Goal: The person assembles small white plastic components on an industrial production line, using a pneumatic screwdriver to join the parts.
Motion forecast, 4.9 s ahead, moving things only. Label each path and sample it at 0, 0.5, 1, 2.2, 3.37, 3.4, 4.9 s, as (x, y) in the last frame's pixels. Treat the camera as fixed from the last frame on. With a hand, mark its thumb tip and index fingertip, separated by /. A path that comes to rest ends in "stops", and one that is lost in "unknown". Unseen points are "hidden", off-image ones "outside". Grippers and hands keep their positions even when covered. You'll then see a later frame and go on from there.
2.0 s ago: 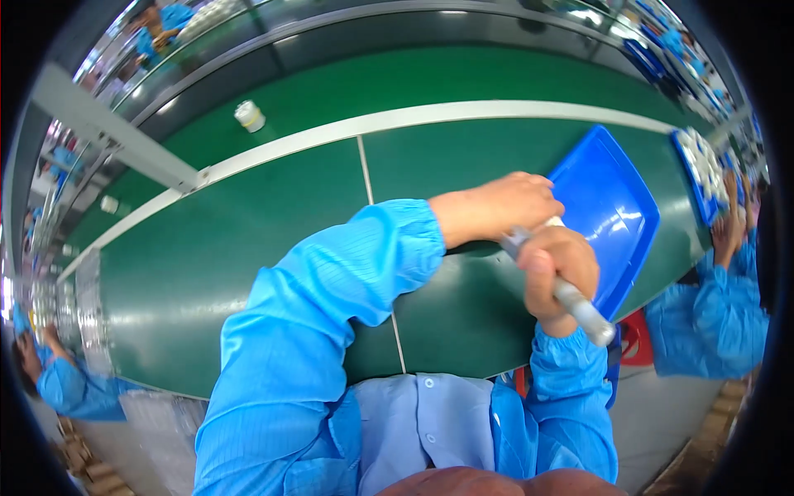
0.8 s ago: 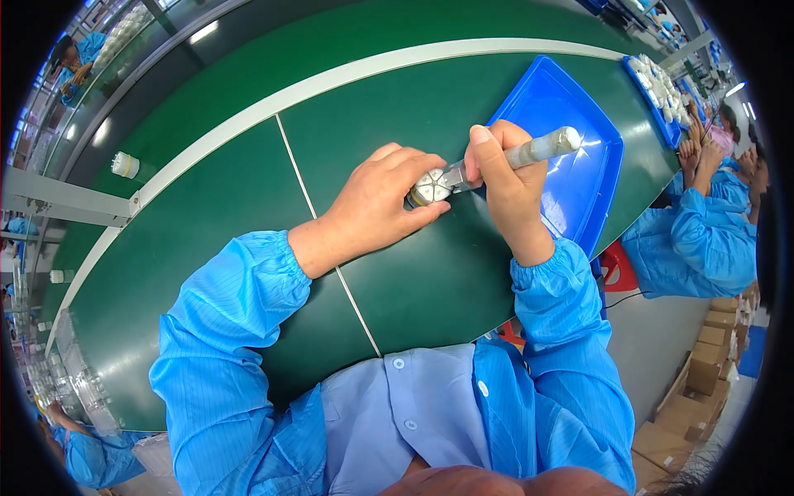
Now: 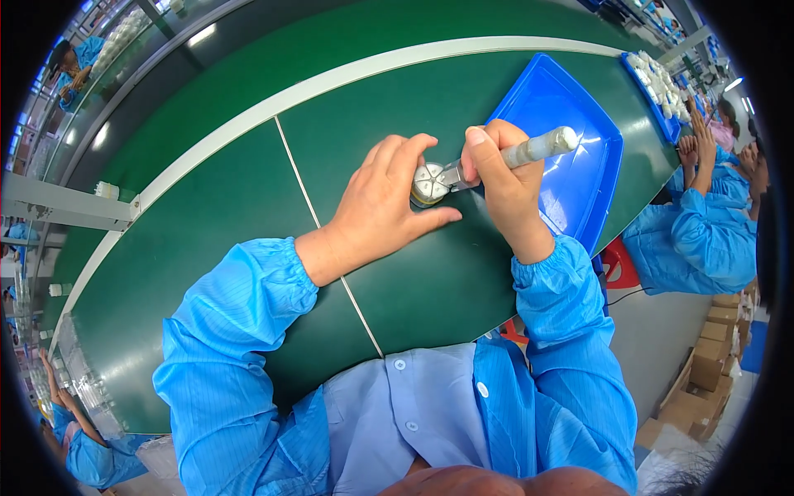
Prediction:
grey metal hand tool: (510, 157) (513, 154) (518, 150) (524, 144) (570, 277) (589, 268) (510, 145)
white cylindrical plastic component: (429, 184) (433, 180) (430, 181) (425, 179) (80, 236) stops
white cylindrical plastic component: hidden hidden hidden (564, 174) (564, 174) (564, 174) (414, 178)
left hand: (433, 204)/(435, 141) (435, 204)/(436, 136) (432, 199)/(431, 132) (428, 196)/(430, 122) (474, 114)/(471, 86) (491, 130)/(489, 101) (423, 196)/(417, 143)
right hand: (470, 129)/(483, 166) (475, 126)/(488, 163) (485, 120)/(494, 158) (495, 112)/(500, 151) (529, 221)/(554, 231) (550, 221)/(567, 229) (470, 113)/(477, 152)

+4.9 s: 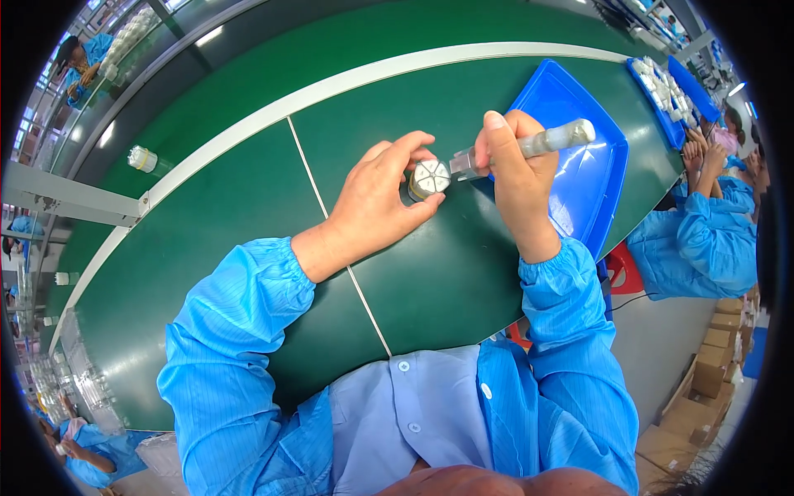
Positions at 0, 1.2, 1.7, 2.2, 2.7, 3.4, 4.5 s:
grey metal hand tool: (522, 148) (526, 149) (521, 145) (504, 145) (506, 144) (507, 139) (492, 163)
white cylindrical plastic component: (429, 179) (431, 180) (431, 177) (430, 182) (432, 181) (437, 186) (183, 111)
left hand: (435, 197)/(430, 144) (438, 198)/(426, 133) (435, 195)/(429, 133) (439, 200)/(433, 135) (434, 202)/(438, 134) (433, 201)/(440, 131) (338, 101)/(338, 72)
right hand: (484, 116)/(490, 154) (489, 117)/(496, 156) (485, 116)/(494, 153) (470, 120)/(480, 155) (469, 120)/(483, 155) (468, 117)/(485, 151) (452, 136)/(471, 166)

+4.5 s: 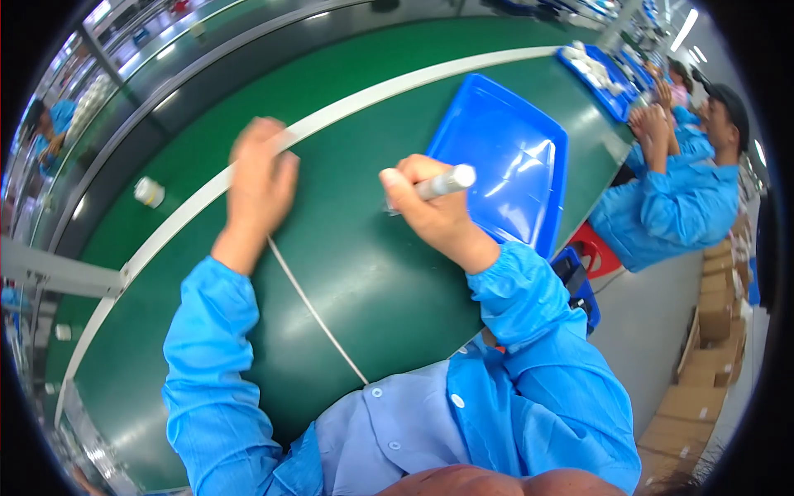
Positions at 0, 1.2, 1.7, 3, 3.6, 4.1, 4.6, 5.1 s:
grey metal hand tool: (426, 191) (463, 242) (528, 204) (447, 178) (440, 182) (436, 177) (443, 175) (431, 175)
white cylindrical plastic component: hidden (525, 222) (450, 157) (360, 229) stops
left hand: (284, 159)/(279, 133) (517, 210)/(529, 186) (446, 191)/(445, 157) (385, 244)/(369, 186) (384, 240)/(363, 182) unknown
right hand: (384, 175)/(408, 198) (415, 214)/(449, 217) (499, 170)/(490, 188) (407, 158)/(425, 191) (397, 165)/(416, 193) (394, 164)/(413, 192) (400, 161)/(420, 190) (390, 162)/(408, 190)

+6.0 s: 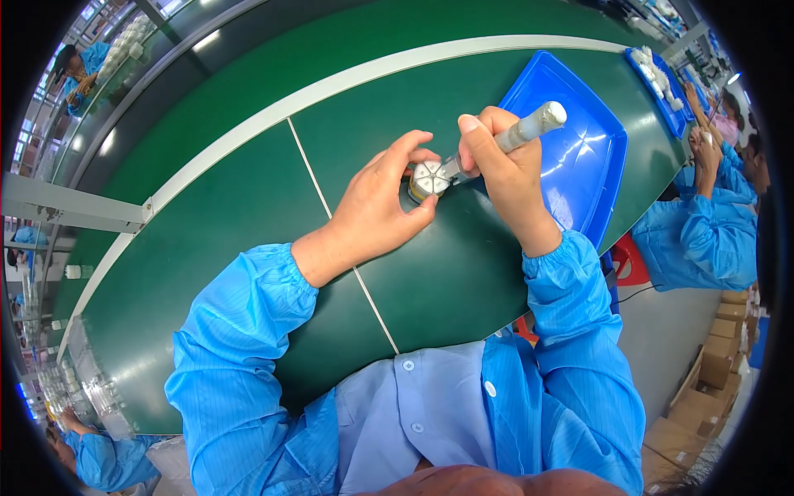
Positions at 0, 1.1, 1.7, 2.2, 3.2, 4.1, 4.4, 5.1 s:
grey metal hand tool: (502, 143) (519, 149) (483, 214) (566, 219) (506, 169) (503, 156) (500, 162) (511, 157)
white cylindrical plastic component: (429, 181) (282, 63) (197, 113) stops
white cylindrical plastic component: hidden hidden (594, 148) (540, 160) (424, 193) stops
left hand: (431, 200)/(428, 133) (299, 80)/(279, 46) (292, 62)/(291, 30) (558, 199)/(555, 194) (446, 218)/(422, 173) (436, 211)/(434, 166) (437, 210)/(424, 159) (432, 206)/(423, 142)
right hand: (461, 119)/(477, 154) (479, 120)/(491, 155) (435, 178)/(469, 200) (524, 178)/(534, 207) (456, 143)/(473, 178) (464, 131)/(479, 168) (457, 137)/(473, 171) (467, 130)/(482, 168)

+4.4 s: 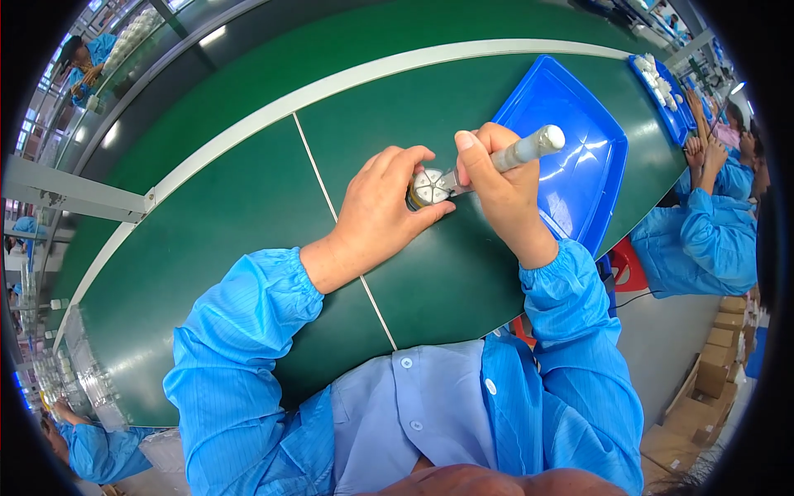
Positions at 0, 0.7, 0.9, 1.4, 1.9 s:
left hand: (439, 207)/(428, 156) (435, 203)/(427, 140) (437, 206)/(430, 142) (435, 206)/(427, 138) (432, 208)/(434, 135)
right hand: (462, 134)/(476, 169) (472, 128)/(485, 166) (475, 124)/(489, 161) (474, 126)/(488, 162) (464, 125)/(480, 161)

